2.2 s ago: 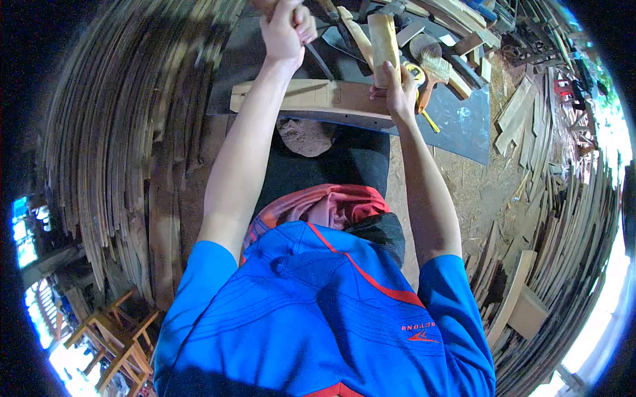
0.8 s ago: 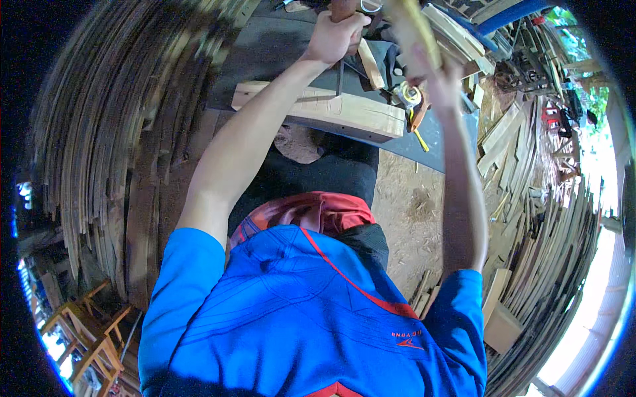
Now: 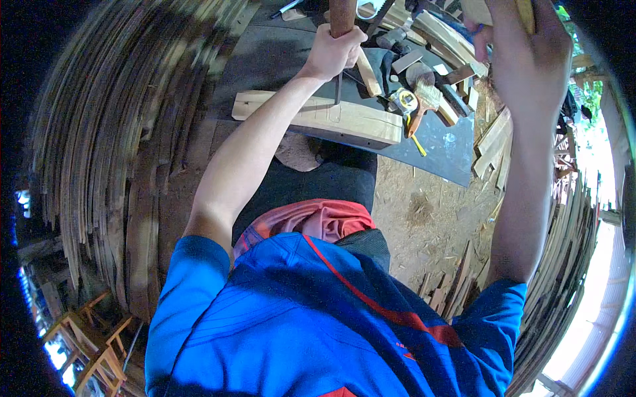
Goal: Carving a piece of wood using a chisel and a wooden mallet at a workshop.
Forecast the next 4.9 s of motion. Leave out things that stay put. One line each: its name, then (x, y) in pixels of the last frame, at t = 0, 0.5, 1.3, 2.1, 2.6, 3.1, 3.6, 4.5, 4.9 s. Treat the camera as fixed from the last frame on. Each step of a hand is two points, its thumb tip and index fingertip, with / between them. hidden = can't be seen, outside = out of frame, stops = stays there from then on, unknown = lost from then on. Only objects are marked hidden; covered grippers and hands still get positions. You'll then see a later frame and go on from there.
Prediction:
wooden-handled chisel: (341, 38) (331, 44) (338, 44) (331, 42) (345, 47) (344, 44) (352, 46) (336, 46) (339, 43)
pale wooden club mallet: (497, 12) (396, 59) (386, 76) (384, 75) (496, 19) (488, 30) (465, 36) (537, 61) (495, 63)
left hand: (366, 37)/(351, 50) (356, 34)/(337, 51) (360, 28)/(338, 45) (347, 20)/(333, 39) (367, 32)/(350, 46) (370, 43)/(349, 55) (377, 43)/(355, 57) (360, 39)/(341, 54) (364, 37)/(342, 52)
right hand: outside (403, 77)/(388, 81) (391, 88)/(376, 93) (389, 86)/(374, 93) (510, 3)/(507, 5) (460, 22)/(475, 13) (439, 21)/(455, 14) (562, 55)/(535, 40) (507, 64)/(491, 62)

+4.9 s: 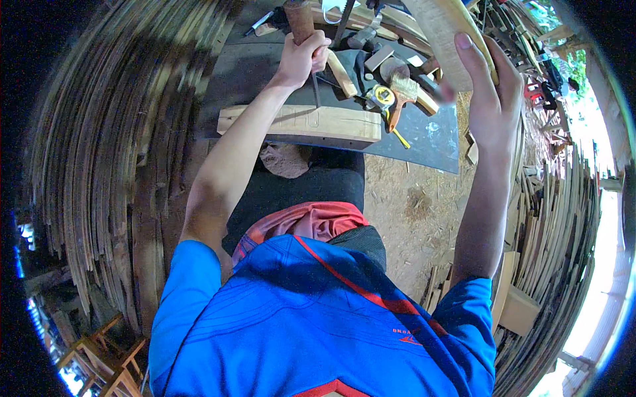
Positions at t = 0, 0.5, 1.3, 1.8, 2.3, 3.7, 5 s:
wooden-handled chisel: (306, 48) (320, 50) (318, 66) (329, 67) (348, 72) (360, 73) (366, 78)
pale wooden club mallet: (452, 38) (476, 39) (374, 78) (367, 79) (368, 83) (369, 91) (372, 100)
left hand: (329, 38)/(310, 56) (345, 47)/(327, 60) (332, 45)/(319, 64) (347, 44)/(330, 61) (375, 45)/(352, 61) (377, 73)/(371, 76) (378, 95)/(373, 94)
right hand: (461, 36)/(450, 39) (473, 15)/(458, 10) (378, 92)/(375, 94) (368, 92)/(368, 95) stops

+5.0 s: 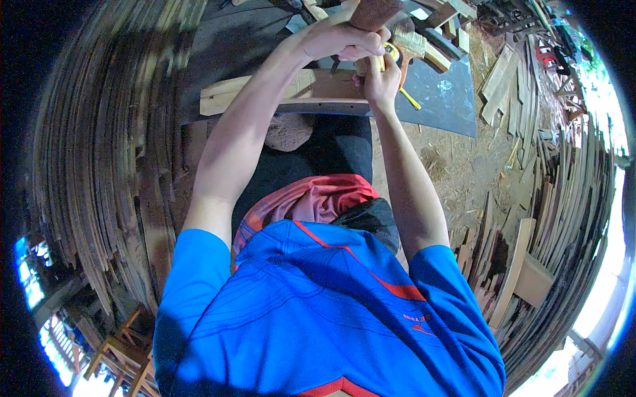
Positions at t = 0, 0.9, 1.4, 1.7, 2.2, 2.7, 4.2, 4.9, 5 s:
wooden-handled chisel: (362, 32) (358, 29) (360, 31) (359, 27) (354, 29) (349, 23) (337, 16) stops
pale wooden club mallet: (374, 58) outside outside outside outside outside (374, 34) stops
left hand: (378, 50)/(373, 50) (381, 48)/(372, 49) (383, 50)/(367, 49) (377, 49)/(363, 49) (378, 48)/(362, 48) (368, 44)/(360, 45) (366, 28)/(354, 31) stops
right hand: (367, 51)/(366, 57) (480, 28)/(472, 27) (474, 57)/(487, 26) (482, 48)/(494, 20) (446, 65)/(467, 43) (444, 20)/(416, 17) (384, 48)/(369, 56) stops

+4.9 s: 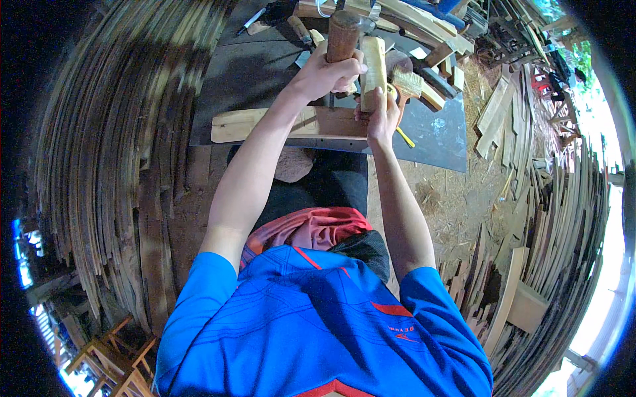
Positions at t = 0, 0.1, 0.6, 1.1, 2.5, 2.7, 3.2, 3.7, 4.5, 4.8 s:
wooden-handled chisel: (338, 60) (339, 59) (346, 61) (361, 67) (346, 69) (367, 79) (334, 73) (354, 76) (353, 72) (333, 70)
pale wooden club mallet: (374, 73) (374, 73) (375, 73) (374, 84) (446, 44) (431, 69) (417, 80) (501, 61) (506, 52) (467, 48)
left hand: (365, 70)/(353, 76) (365, 68)/(353, 74) (370, 75)/(360, 77) (384, 83)/(370, 87) (371, 81)/(356, 87) (385, 93)/(369, 95) (359, 82)/(346, 89) (375, 91)/(355, 95) (373, 86)/(355, 92) (363, 78)/(352, 82)
right hand: (380, 88)/(368, 95) (380, 88)/(368, 96) (380, 88)/(367, 95) (379, 88)/(367, 92) (454, 109)/(478, 78) (434, 127)/(457, 98) (424, 139)/(446, 110) (497, 134)/(531, 112) (475, 112)/(481, 94) (452, 92)/(442, 82)

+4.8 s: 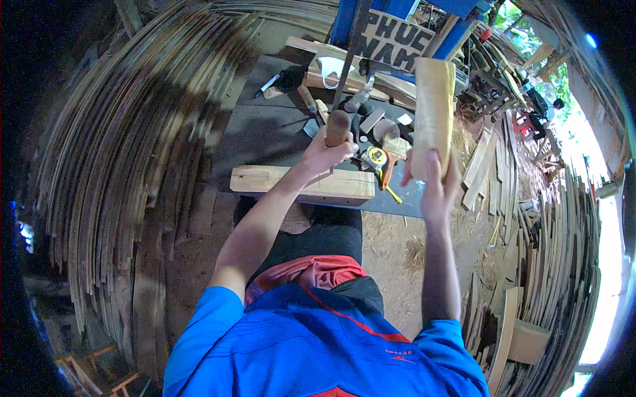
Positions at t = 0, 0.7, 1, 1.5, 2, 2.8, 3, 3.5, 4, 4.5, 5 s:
wooden-handled chisel: (335, 139) (309, 128) (319, 124) (331, 121) (340, 121) (350, 123) (349, 129) (338, 127) (348, 129) stops
pale wooden club mallet: (433, 114) (372, 144) (373, 145) (372, 146) (372, 146) (372, 145) (371, 145) (392, 139) (415, 132) (409, 119) (383, 118)
left hand: (358, 145)/(349, 149) (329, 122)/(314, 136) (342, 125)/(331, 136) (352, 123)/(341, 132) (362, 124)/(346, 136) (369, 130)/(355, 136) (368, 136)/(358, 145) (359, 127)/(346, 138) (368, 135)/(362, 140) stops
right hand: (422, 151)/(417, 144) (375, 161)/(366, 164) (377, 162)/(367, 164) (375, 162)/(367, 161) (375, 161)/(367, 162) (373, 161)/(365, 163) (375, 160)/(367, 162) (396, 158)/(392, 159) (417, 161)/(420, 153) (411, 169)/(433, 150) (403, 160)/(422, 157)

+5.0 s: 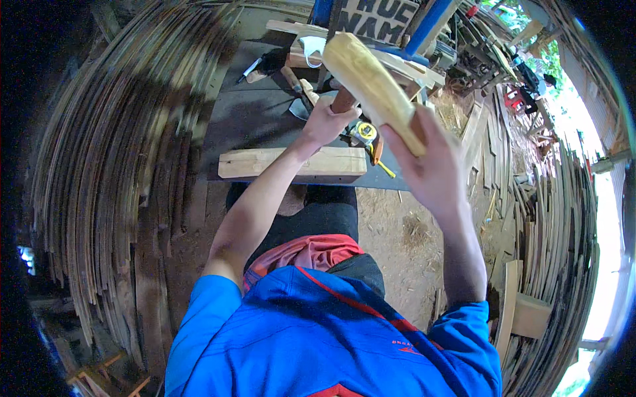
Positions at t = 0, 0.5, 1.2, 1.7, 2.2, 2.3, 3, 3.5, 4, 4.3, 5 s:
wooden-handled chisel: (339, 105) (335, 109) (277, 125) (294, 105) (295, 102) (300, 100) (326, 93) (319, 91) (327, 98) (321, 99) (329, 107)
pale wooden club mallet: (376, 89) (361, 88) (351, 117) (353, 121) (351, 120) (352, 120) (352, 119) (352, 119) (444, 63) (446, 51) (349, 81)
left hand: (359, 111)/(352, 117) (355, 115)/(345, 124) (294, 114)/(286, 128) (317, 95)/(308, 108) (313, 86)/(308, 103) (320, 88)/(312, 99) (345, 87)/(335, 101) (337, 84)/(332, 97) (345, 96)/(340, 109) (338, 94)/(332, 110) (347, 100)/(344, 110)
right hand: (399, 132)/(419, 129) (380, 136)/(401, 115) (342, 132)/(347, 126) (348, 131)/(350, 130) (345, 131)/(348, 129) (346, 131)/(348, 129) (346, 132)/(348, 129) (346, 130)/(348, 129) (432, 69)/(434, 59) (433, 64)/(437, 62) (375, 119)/(396, 113)

